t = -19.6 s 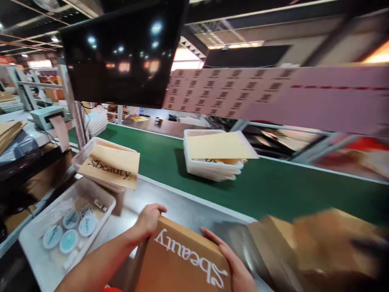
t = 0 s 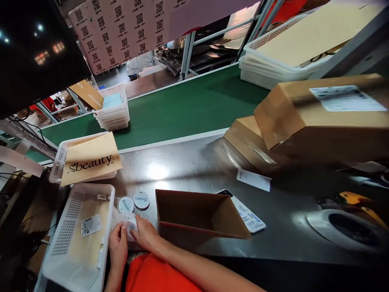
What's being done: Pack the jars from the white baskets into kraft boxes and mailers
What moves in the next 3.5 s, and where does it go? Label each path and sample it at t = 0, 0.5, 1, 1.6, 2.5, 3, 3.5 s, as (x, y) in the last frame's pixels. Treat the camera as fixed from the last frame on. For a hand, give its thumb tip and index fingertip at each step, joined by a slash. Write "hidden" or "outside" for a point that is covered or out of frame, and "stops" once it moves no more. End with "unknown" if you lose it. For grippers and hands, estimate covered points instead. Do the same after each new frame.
round pale blue jar: (130, 227) (127, 229) (133, 235) (126, 250) (132, 238) (135, 236) (128, 230)
bubble wrap pouch: (124, 224) (123, 224) (126, 230) (126, 246) (135, 247) (139, 239) (129, 236)
left hand: (126, 224)/(127, 223) (129, 224)/(130, 223) (131, 232)/(132, 233) (116, 237)/(120, 238) (122, 249)/(123, 242) unknown
right hand: (133, 233)/(132, 222) (135, 230)/(132, 217) (138, 238)/(137, 220) (136, 243)/(137, 244) (153, 244)/(150, 239) (139, 258)/(134, 240) (130, 236)/(130, 236)

